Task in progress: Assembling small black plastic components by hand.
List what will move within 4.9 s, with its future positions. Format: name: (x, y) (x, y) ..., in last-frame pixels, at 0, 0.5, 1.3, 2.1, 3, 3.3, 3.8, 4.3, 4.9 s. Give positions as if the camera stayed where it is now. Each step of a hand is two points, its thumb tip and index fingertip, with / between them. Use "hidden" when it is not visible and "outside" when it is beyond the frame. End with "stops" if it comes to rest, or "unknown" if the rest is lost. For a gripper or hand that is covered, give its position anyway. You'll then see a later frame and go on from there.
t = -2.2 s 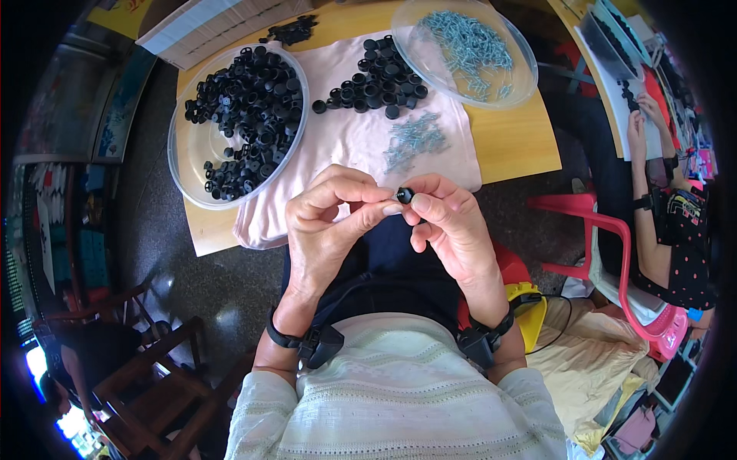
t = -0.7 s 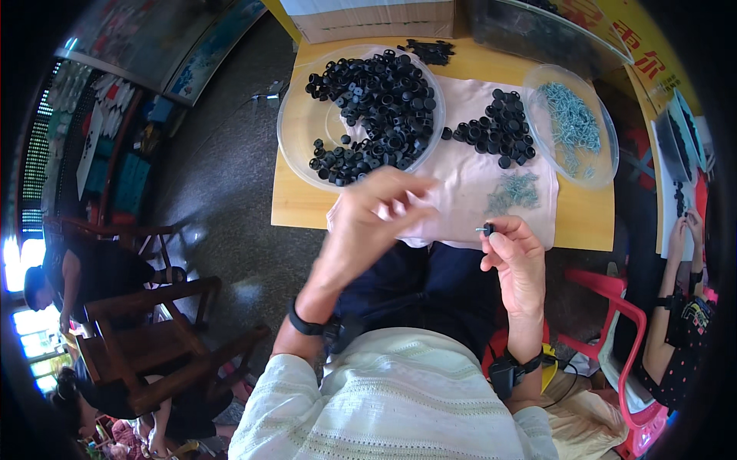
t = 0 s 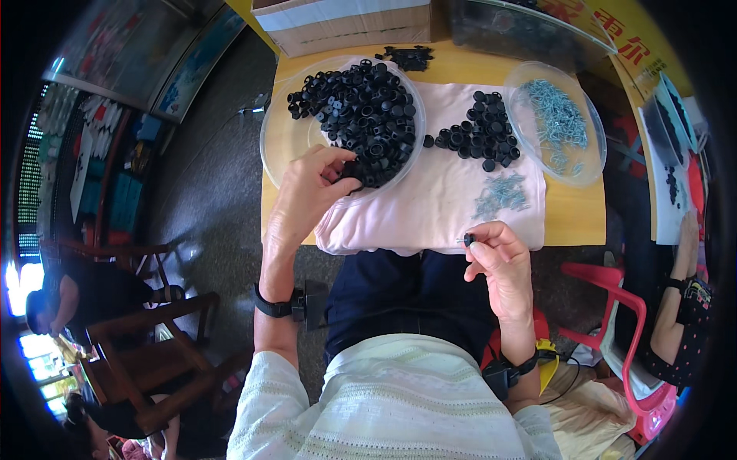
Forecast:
small black plastic insert: (468, 239) (462, 250) (449, 274) (450, 288) (459, 212) (457, 212) (454, 214) (458, 222) (460, 228)
small metal spring: (461, 239) (454, 250) (439, 273) (438, 287) (448, 209) (443, 211) hidden hidden hidden
round black plastic cap: hidden hidden (439, 237) (424, 239) (432, 209) (435, 211) (444, 214) (448, 222) (453, 230)
left hand: (355, 187)/(353, 158) (353, 162)/(357, 139) (431, 252)/(429, 230) (419, 256)/(419, 226) (420, 215)/(428, 196) (424, 220)/(431, 197) (436, 226)/(436, 198) (440, 236)/(441, 209) (443, 244)/(446, 221)

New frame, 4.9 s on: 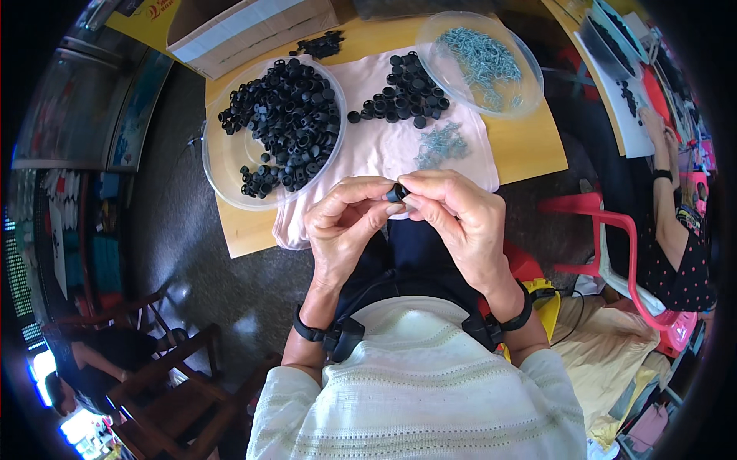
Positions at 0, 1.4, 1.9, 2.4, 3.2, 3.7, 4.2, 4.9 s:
small black plastic insert: (401, 191) (406, 190) (412, 144) hidden hidden hidden hidden hidden
round black plastic cap: (394, 194) (403, 190) (408, 145) hidden hidden hidden hidden hidden
small black plastic insert: hidden hidden hidden (269, 157) (316, 177) (423, 212) (426, 216) (436, 190)
left hand: (390, 211)/(385, 188) (401, 205)/(394, 191) (372, 185)/(365, 156) (267, 164)/(259, 154) (310, 185)/(298, 162) (407, 211)/(408, 187) (411, 214)/(412, 192) (407, 168)/(409, 158)
right hand: (416, 200)/(411, 180) (416, 199)/(416, 175) (418, 155)/(416, 125) outside (400, 192)/(394, 169) (423, 225)/(430, 198) (429, 227)/(431, 202) (445, 200)/(445, 191)

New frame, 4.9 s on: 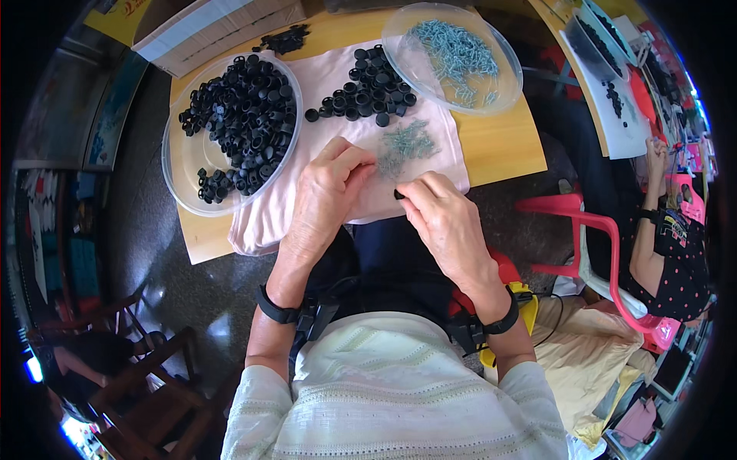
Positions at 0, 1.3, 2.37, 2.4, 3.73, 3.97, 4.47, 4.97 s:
small black plastic insert: (400, 193) (376, 178) (375, 169) (375, 169) (373, 152) (371, 164) (375, 170) (363, 179)
left hand: (369, 170)/(372, 159) (357, 181)/(350, 177) (355, 181)/(354, 176) (355, 180)/(355, 175) (342, 180)/(348, 180) (336, 176)/(340, 176) (353, 178)/(352, 172) (354, 191)/(344, 181)
right hand: (410, 204)/(410, 195) (383, 189)/(378, 175) (383, 176)/(381, 163) (383, 176)/(381, 163) (377, 162)/(377, 150) (378, 169)/(371, 159) (385, 173)/(373, 163) (377, 187)/(363, 175)

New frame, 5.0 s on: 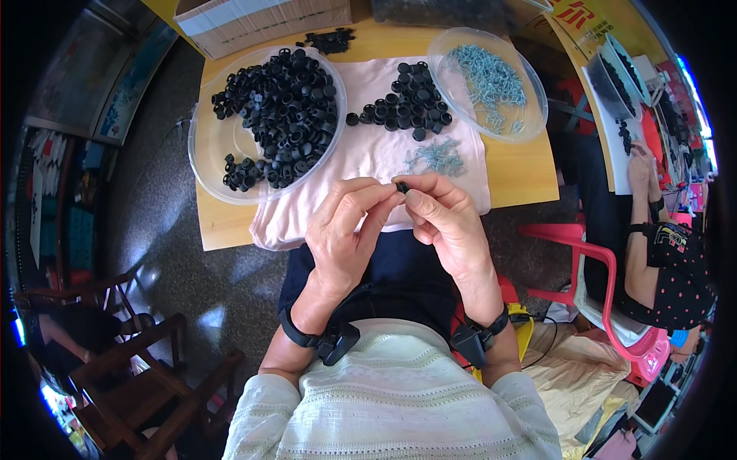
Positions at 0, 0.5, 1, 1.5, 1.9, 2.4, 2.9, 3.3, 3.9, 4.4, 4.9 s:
small black plastic insert: (402, 187) (417, 188) (404, 201) (405, 212) (400, 217) (401, 236) (392, 271) (419, 277) (410, 233) (383, 217) (385, 215)
small metal spring: (405, 183) (407, 187) (394, 203) (395, 212) (390, 217) (390, 236) (379, 270) (406, 275) (399, 234) (371, 216) (373, 214)
round black plastic cap: hidden hidden hidden hidden hidden hidden (341, 256) (381, 266) (383, 234) (363, 214) (367, 214)
left hand: (391, 198)/(386, 187) (306, 172)/(299, 150) (253, 177)/(251, 166) (266, 166)/(265, 157) (280, 185)/(271, 171) (280, 176)/(273, 166) (326, 267)/(328, 251) (380, 282)/(367, 254) (374, 248)/(375, 219) (354, 226)/(353, 204) (356, 228)/(357, 201)
right hand: (415, 197)/(401, 184) (421, 198)/(415, 183) (412, 210)/(406, 195) (412, 221)/(406, 205) (407, 227)/(402, 210) (406, 248)/(403, 228) (399, 286)/(394, 261) (425, 290)/(419, 263) (419, 243)/(411, 220) (387, 230)/(392, 207) (391, 231)/(395, 205)

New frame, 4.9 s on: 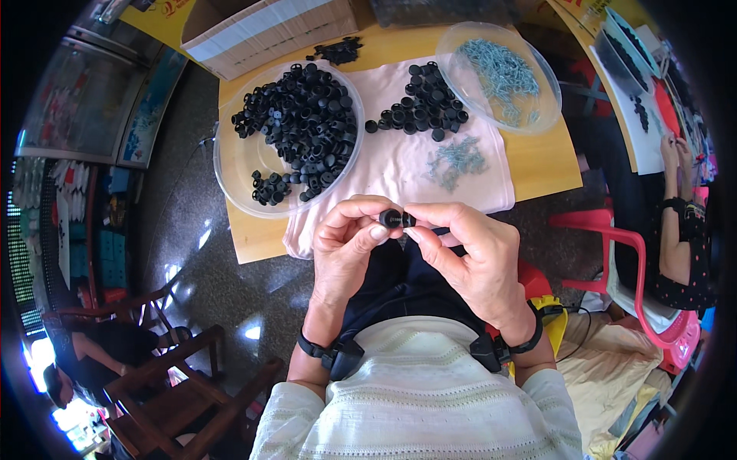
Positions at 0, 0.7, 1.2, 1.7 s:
small black plastic insert: (408, 219) (415, 217) (420, 223) (426, 214)
round black plastic cap: (390, 219) (404, 218) (412, 224) (419, 217)
left hand: (381, 233)/(380, 207) (399, 234)/(395, 209) (407, 238)/(403, 215) (415, 234)/(408, 213)
right hand: (415, 233)/(416, 208) (427, 229)/(421, 206) (435, 232)/(427, 208) (436, 225)/(436, 200)

